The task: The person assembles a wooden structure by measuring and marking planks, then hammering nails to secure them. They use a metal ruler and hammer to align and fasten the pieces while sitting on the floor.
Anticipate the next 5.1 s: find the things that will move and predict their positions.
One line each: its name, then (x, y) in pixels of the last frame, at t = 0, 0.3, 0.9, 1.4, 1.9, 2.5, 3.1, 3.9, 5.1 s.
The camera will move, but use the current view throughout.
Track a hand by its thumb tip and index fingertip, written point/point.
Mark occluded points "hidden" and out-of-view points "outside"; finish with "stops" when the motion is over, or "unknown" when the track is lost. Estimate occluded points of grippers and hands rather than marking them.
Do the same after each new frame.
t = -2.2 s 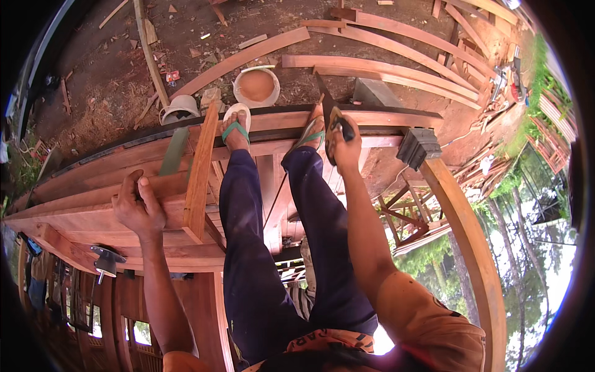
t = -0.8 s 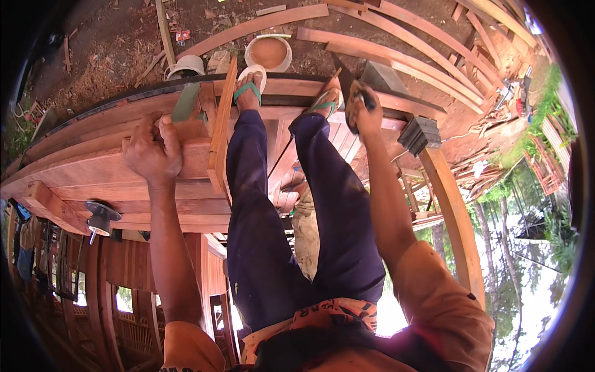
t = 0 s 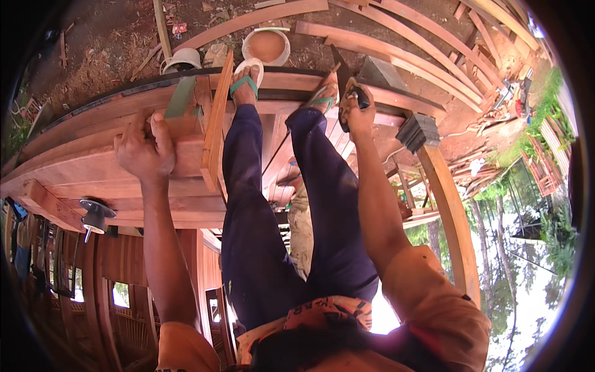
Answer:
hand saw with black handle: (346, 86) (352, 92) (351, 90) (360, 100) (362, 100) (355, 99) (356, 93) (348, 86) (116, 168)
left hand: (156, 115)/(154, 109) (155, 115)/(153, 109) (158, 114)/(155, 111) (157, 115)/(155, 109) (160, 113)/(157, 109) (163, 112)/(157, 110) (165, 112)/(160, 108) (167, 110)/(160, 109) (225, 164)/(182, 171)
right hand: (350, 99)/(357, 88) (361, 107)/(368, 95) (361, 105)/(367, 93) (373, 118)/(379, 106) (376, 111)/(381, 99) (375, 107)/(382, 97) (372, 100)/(378, 91) (367, 91)/(376, 84) (206, 176)/(174, 174)

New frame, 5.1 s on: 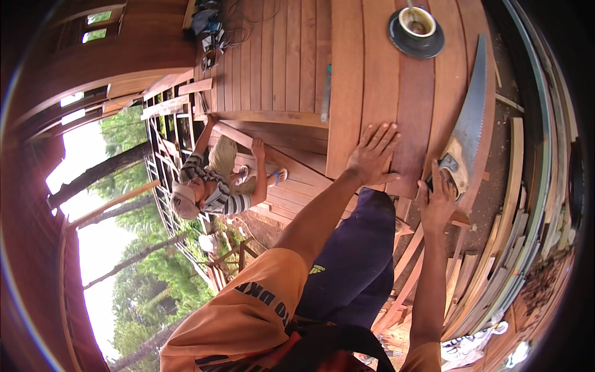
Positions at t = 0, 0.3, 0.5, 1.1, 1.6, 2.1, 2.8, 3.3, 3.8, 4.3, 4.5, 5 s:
long wooden plank with angled end: (244, 139) (244, 139) (244, 139) (244, 139) (244, 139) (244, 139) (280, 156) (309, 166) (328, 135) (328, 125) (328, 122) (335, 118)
left hand: (397, 178)/(396, 134) (404, 177)/(403, 135) (405, 179)/(402, 135) (417, 178)/(419, 149) (325, 220)/(326, 208) (305, 184)/(305, 183) (322, 178)/(326, 170) (294, 158)/(294, 147) (274, 132)/(271, 121) (276, 138)/(275, 115) (288, 136)/(288, 113) (295, 118)/(296, 105)
right hand: (421, 182)/(435, 162) (425, 182)/(445, 162) (430, 179)/(444, 163) (410, 163)/(418, 156) (397, 139)/(409, 134) (425, 153)/(438, 150) (392, 192)/(395, 188) (384, 201)/(376, 188) (381, 147)/(377, 143) (371, 132)/(367, 129) (366, 128)/(362, 126) (369, 126)/(363, 127)

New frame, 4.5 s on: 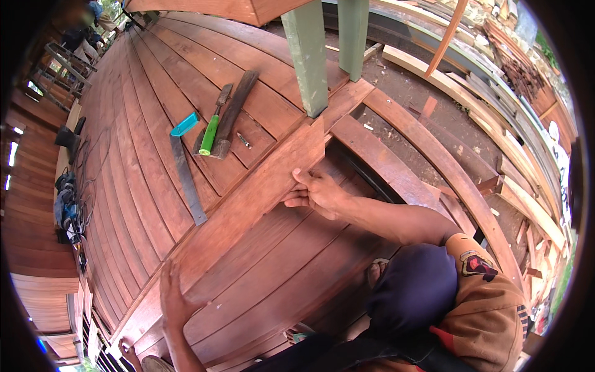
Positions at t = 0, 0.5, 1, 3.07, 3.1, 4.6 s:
long wooden plank with angled end: (232, 219) (236, 208) (236, 213) (218, 278) (213, 281) (232, 218)
left hand: (207, 304)/(175, 264) (199, 270)/(177, 242) (201, 268)/(180, 241) (210, 263)/(199, 240) (212, 261)/(201, 237) (219, 254)/(190, 222)
right hand: (295, 167)/(289, 180) (295, 159)/(292, 180) (296, 156)/(292, 179) (295, 170)/(289, 126) (294, 168)/(287, 124) (380, 232)/(382, 211)

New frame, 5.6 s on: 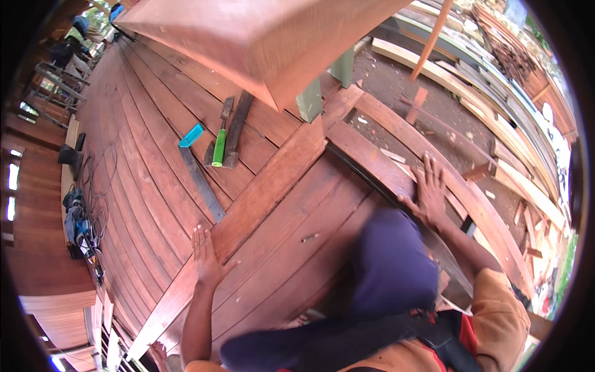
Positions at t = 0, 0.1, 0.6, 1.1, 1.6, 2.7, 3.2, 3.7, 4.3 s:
long wooden plank with angled end: (240, 219) (239, 222) (243, 194) stops
metal try square with teal handle: (199, 179) (199, 179) (195, 170) (139, 192) (313, 263) (325, 217) (297, 210) (292, 190) (295, 186)
left hand: (234, 257)/(207, 230) (231, 253)/(205, 229) (215, 176)/(196, 183) (140, 232)/(135, 222) (306, 255)/(305, 242) (317, 247)/(311, 220) (282, 244)/(282, 217) (271, 221)/(278, 191) (265, 221)/(273, 193)
right hand: (398, 196)/(414, 167) (403, 194)/(414, 166) (313, 239)/(307, 232) (326, 216)/(318, 214) (355, 246)/(331, 246) (333, 209)/(333, 213) (323, 175)/(323, 184) (320, 156)/(317, 164) (316, 157)/(310, 164)

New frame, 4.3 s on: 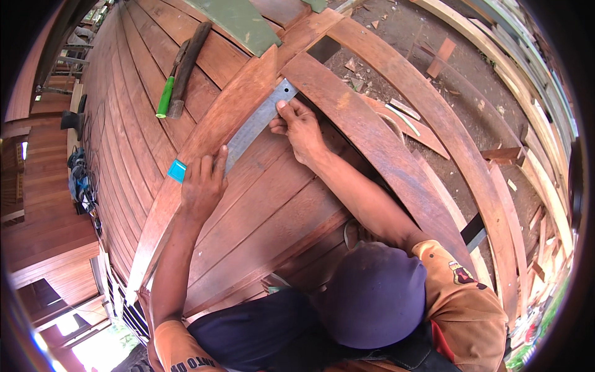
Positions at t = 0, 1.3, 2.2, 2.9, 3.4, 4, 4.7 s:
short pencil: hidden hidden hidden (283, 100) (289, 116) (291, 88) (281, 88)
right hand: (278, 101)/(272, 110) (281, 101)/(275, 103) (292, 130)/(287, 122) (286, 107)/(284, 96) (283, 128)/(291, 112) (296, 89)/(294, 82) (289, 92)/(289, 88)

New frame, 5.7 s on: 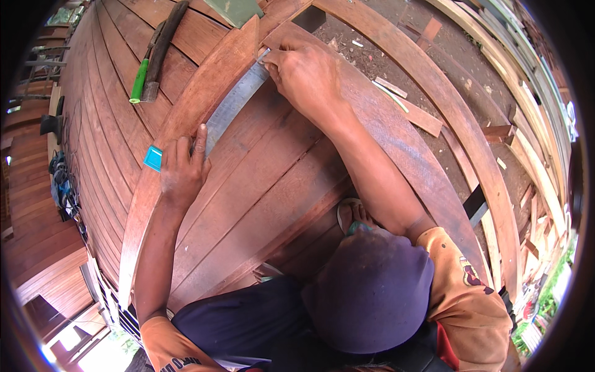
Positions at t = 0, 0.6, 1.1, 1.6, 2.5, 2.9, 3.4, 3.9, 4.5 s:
long wooden plank with angled end: (173, 126) (173, 126) (173, 126) (173, 126) (161, 166) (173, 181) (169, 185) (186, 210) (186, 208)
metal try square with teal handle: (221, 117) (220, 118) (220, 121) (136, 131) (127, 137) stops
short pencil: (262, 61) (264, 64) (274, 60) (298, 55) (296, 53) (323, 38) (422, 112) (321, 48) (315, 59)
left hand: (201, 158)/(203, 122) (202, 158)/(203, 123) (202, 165)/(203, 130) (142, 168)/(128, 147) (237, 97)/(219, 57) (259, 125)/(241, 78) (272, 97)/(243, 77) (305, 125)/(272, 108) (295, 74)/(281, 91)
right hand: (279, 67)/(273, 62) (279, 70)/(276, 67) (279, 64)/(278, 55) (288, 59)/(289, 48) (295, 40)/(296, 54) (331, 23)/(320, 32) (410, 105)/(394, 98) (324, 53)/(317, 55) (315, 61)/(313, 58)

